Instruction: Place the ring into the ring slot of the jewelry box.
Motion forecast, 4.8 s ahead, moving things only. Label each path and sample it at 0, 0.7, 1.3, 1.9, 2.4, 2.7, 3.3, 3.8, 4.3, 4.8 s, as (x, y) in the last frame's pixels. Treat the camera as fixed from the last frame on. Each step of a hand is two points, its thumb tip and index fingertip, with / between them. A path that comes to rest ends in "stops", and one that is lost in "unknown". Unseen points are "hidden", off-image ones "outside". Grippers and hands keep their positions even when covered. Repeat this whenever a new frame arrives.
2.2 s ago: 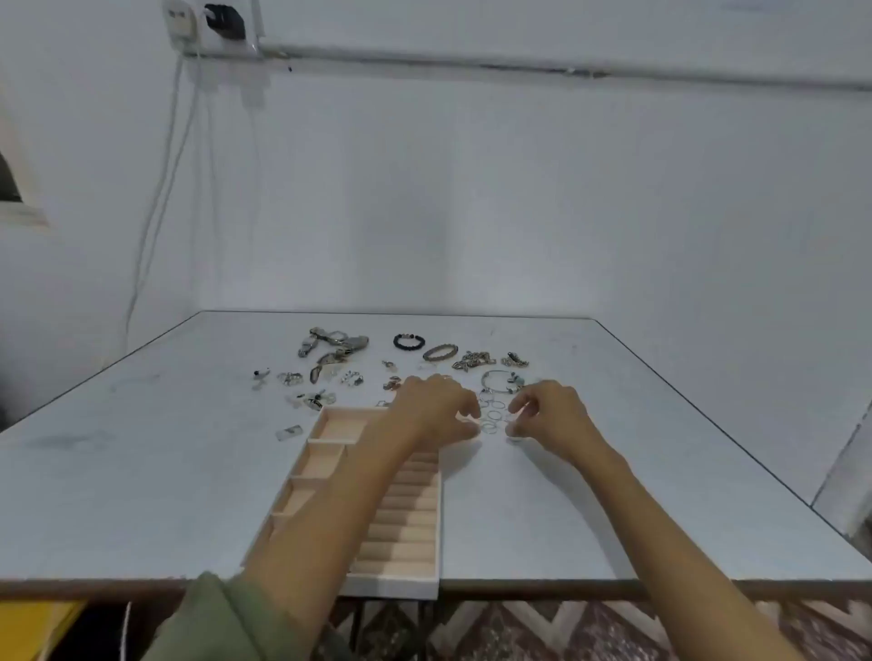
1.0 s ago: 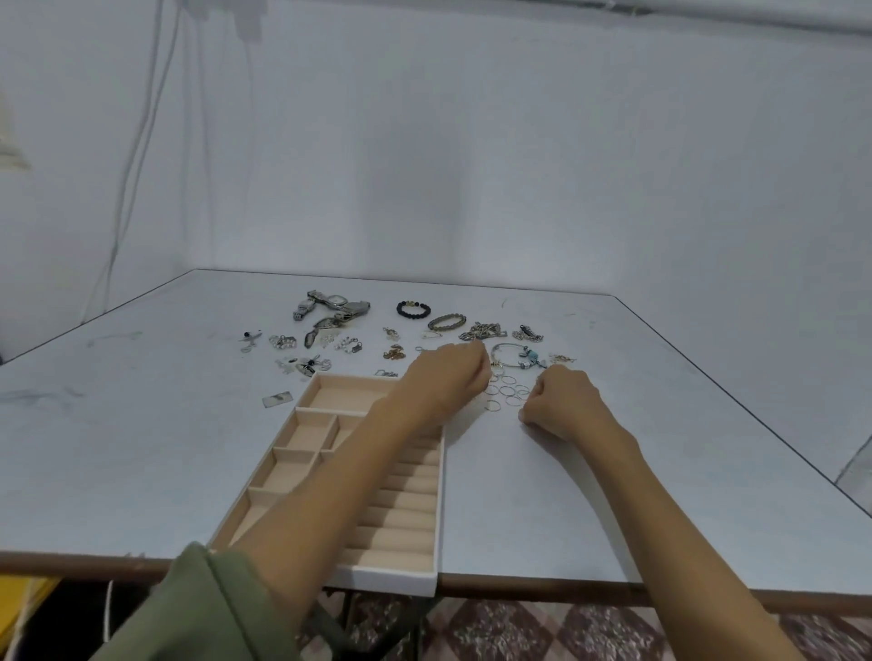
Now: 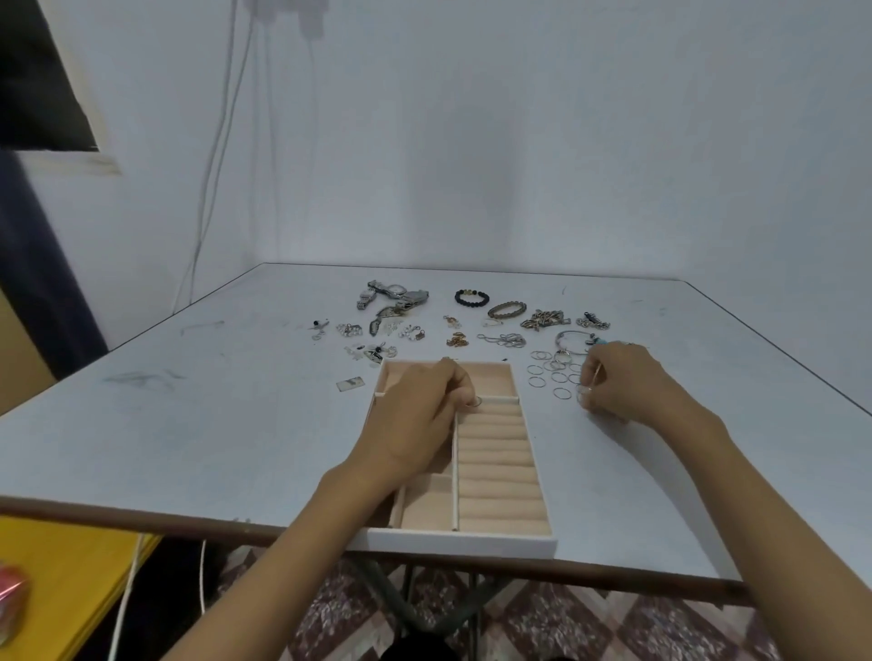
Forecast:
thin metal ring: (583, 397) (496, 401) (503, 406) (503, 410) stops
left hand: (462, 386)/(467, 398) (483, 381)/(479, 391) (476, 385)/(472, 393) (468, 367)/(468, 375) (471, 375)/(473, 381) (481, 386)/(478, 395) (484, 394)/(478, 404) (490, 396)/(484, 396) (567, 375)/(565, 359) (571, 384)/(564, 376)
right hand: (588, 395)/(585, 388) (495, 401)/(502, 394) (499, 405)/(503, 402) (507, 407)/(498, 406) (525, 390)/(510, 381) (574, 432)/(561, 430) (577, 446)/(558, 443) (587, 430)/(573, 424) (596, 390)/(583, 393) (585, 396)/(587, 392)

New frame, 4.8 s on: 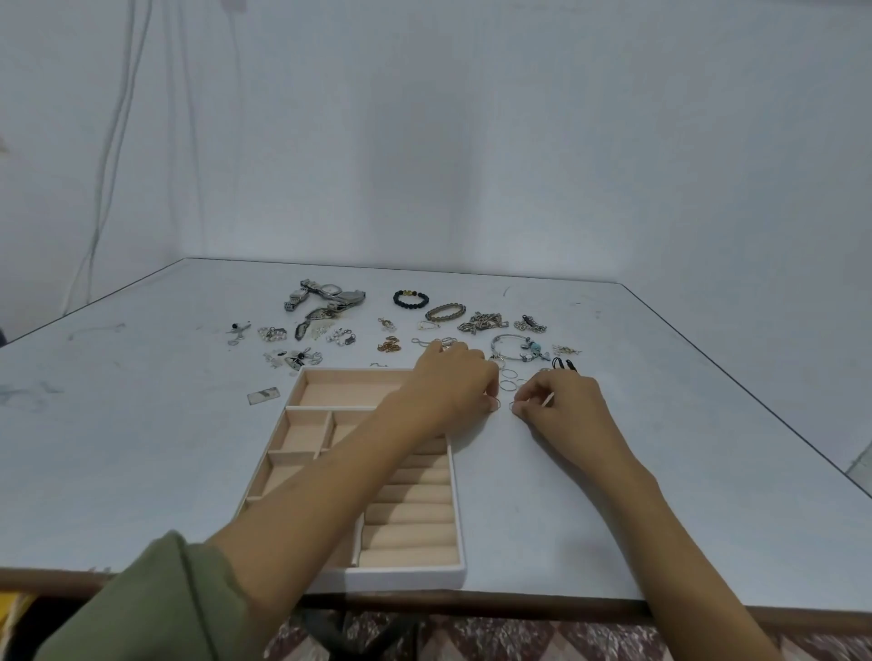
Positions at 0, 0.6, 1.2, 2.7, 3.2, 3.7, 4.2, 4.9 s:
thin metal ring: (493, 403) (437, 373) (395, 419) (393, 435) stops
thin metal ring: (516, 406) (517, 408) (514, 408) (477, 419) (431, 426) stops
left hand: (500, 392)/(495, 383) (443, 370)/(442, 362) (389, 413)/(396, 406) (396, 423)/(406, 421) (325, 385)/(346, 372) (287, 407)/(321, 382) (291, 404)/(322, 386) (388, 419)/(400, 415)
right hand: (514, 404)/(516, 400) (517, 403)/(514, 400) (515, 402)/(514, 400) (476, 415)/(474, 411) (429, 422)/(423, 418) (429, 424)/(423, 422) (431, 425)/(421, 429) (438, 431)/(417, 426)

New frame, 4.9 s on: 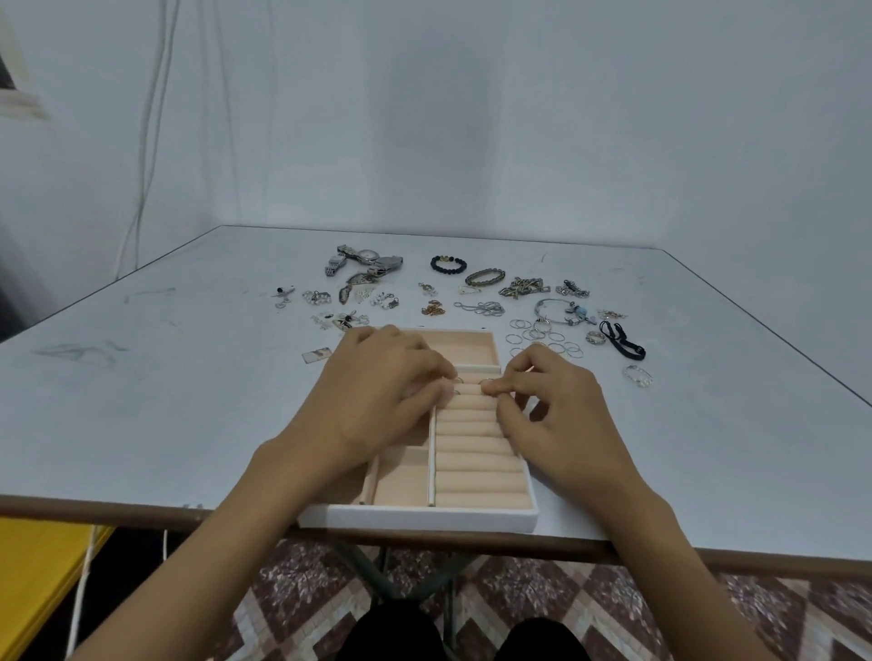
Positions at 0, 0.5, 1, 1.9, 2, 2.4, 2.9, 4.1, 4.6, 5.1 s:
thin metal ring: hidden hidden hidden hidden hidden hidden (518, 340) (455, 373) (456, 401) (455, 406)
thin metal ring: hidden hidden hidden (508, 359) (508, 360) (510, 341) (548, 315) (508, 321) (501, 355) (504, 358)
left hand: (452, 375)/(459, 373) (466, 372)/(459, 374) (331, 375)/(341, 354) (333, 390)/(346, 359) (337, 372)/(344, 347) (514, 302)/(507, 295) (518, 325)/(505, 318) (453, 365)/(463, 358) (455, 390)/(470, 383) (457, 398)/(471, 396)
right hand: (500, 388)/(476, 384) (550, 363)/(527, 346) (597, 370)/(576, 325) (507, 353)/(544, 360) (508, 352)/(548, 353) (520, 341)/(534, 337) (563, 312)/(567, 310) (511, 319)/(512, 317) (501, 351)/(506, 349) (504, 354)/(508, 352)

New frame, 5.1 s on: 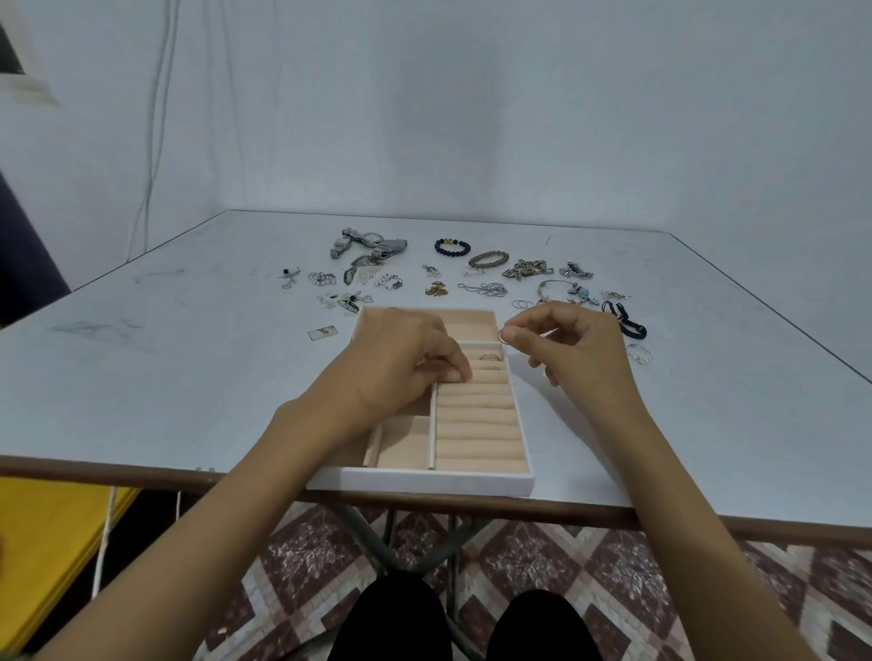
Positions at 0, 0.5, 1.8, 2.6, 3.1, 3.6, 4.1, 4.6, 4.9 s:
thin metal ring: (505, 335) (502, 345) (490, 378) stops
left hand: (458, 372)/(472, 370) (450, 350)/(457, 342) (333, 368)/(349, 336) (330, 368)/(349, 336) (331, 359)/(343, 335) (522, 296)/(526, 296) (540, 322)/(523, 314) (541, 341)/(521, 326) (547, 329)/(546, 318)
right hand: (504, 328)/(508, 327) (499, 340)/(502, 337) (489, 376)/(481, 376) (502, 379)/(485, 383) (587, 322)/(562, 314) (576, 320)/(582, 317) (572, 321)/(573, 318) (557, 317)/(561, 317) (561, 316)/(565, 318)

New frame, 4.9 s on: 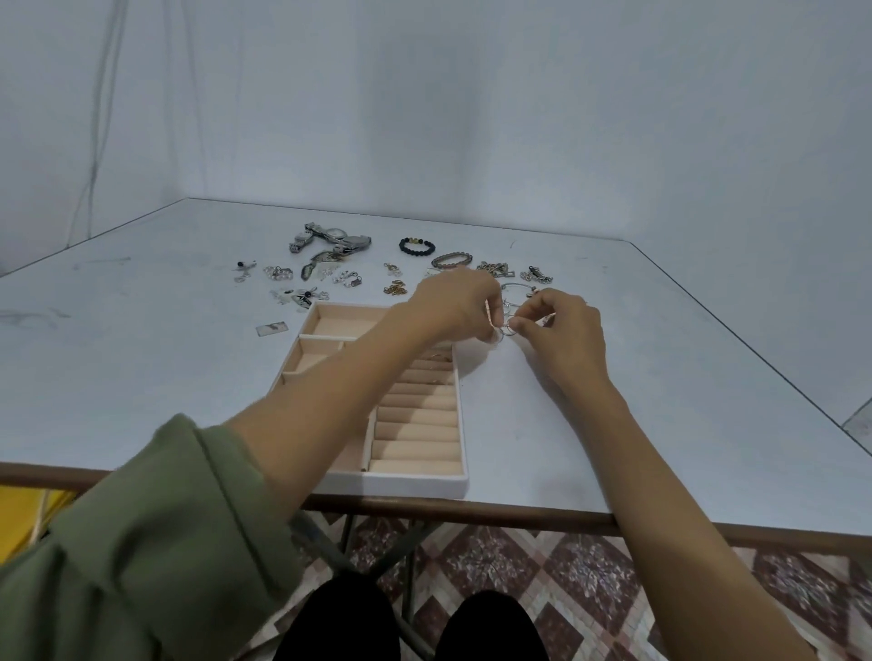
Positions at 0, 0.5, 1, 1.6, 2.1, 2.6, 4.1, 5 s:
thin metal ring: (510, 328) (483, 315) (437, 375) (434, 390) stops
thin metal ring: (496, 334) (354, 285) (321, 301) (326, 308) (330, 309) (386, 380) (398, 393) (398, 392)
left hand: (500, 331)/(499, 320) (356, 281)/(353, 274) (320, 298)/(317, 293) (326, 303)/(326, 297) (332, 306)/(331, 298) (402, 364)/(397, 363) (409, 381)/(414, 377) (408, 331)/(417, 326)
right hand: (514, 319)/(517, 320) (481, 310)/(487, 311) (436, 376)/(443, 367) (437, 387)/(431, 386) (439, 388)/(430, 388) (486, 375)/(477, 349) (485, 374)/(478, 346) (495, 364)/(484, 348)

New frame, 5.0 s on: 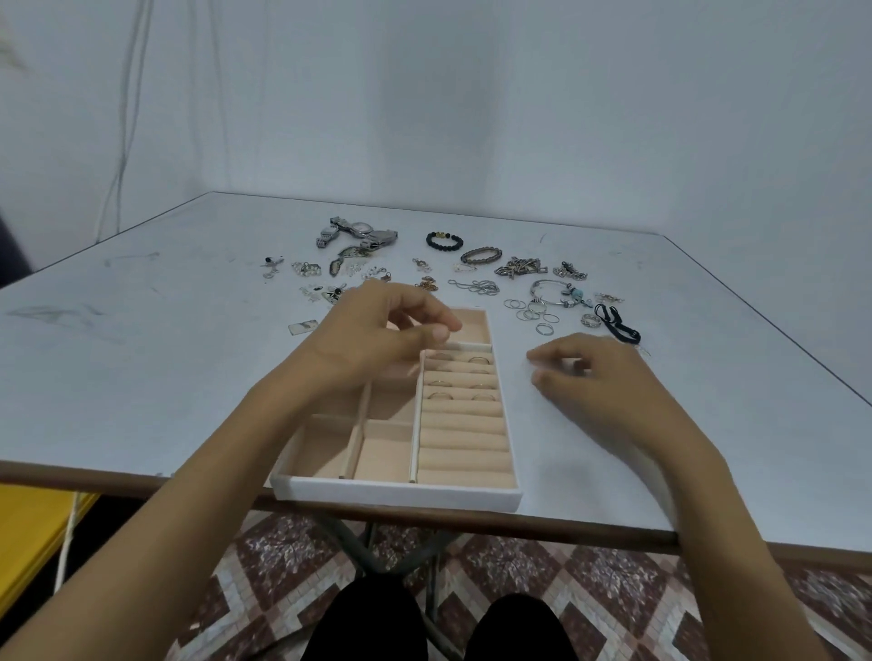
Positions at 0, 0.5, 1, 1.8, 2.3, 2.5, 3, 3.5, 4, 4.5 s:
thin metal ring: (544, 328) (544, 327) (549, 328) (558, 328) (527, 326) (510, 328) (483, 398) (479, 411) (480, 410) (487, 414)
thin metal ring: hidden hidden hidden (541, 331) (419, 297) (392, 313) (385, 324) (387, 327) (391, 329) (406, 348)
left hand: (450, 333)/(459, 328) (533, 319)/(535, 304) (537, 313)/(537, 313) (544, 320)/(546, 314) (424, 295)/(418, 286) (399, 310)/(389, 299) (389, 320)/(380, 310) (391, 324)/(381, 320) (395, 328)/(386, 321) (418, 343)/(406, 333)
right hand: (538, 367)/(525, 350) (544, 325)/(547, 324) (559, 327)/(559, 326) (567, 332)/(565, 330) (532, 324)/(532, 321) (513, 324)/(513, 320) (482, 395)/(480, 390) (479, 405)/(474, 405) (478, 401)/(469, 401) (519, 379)/(525, 346)

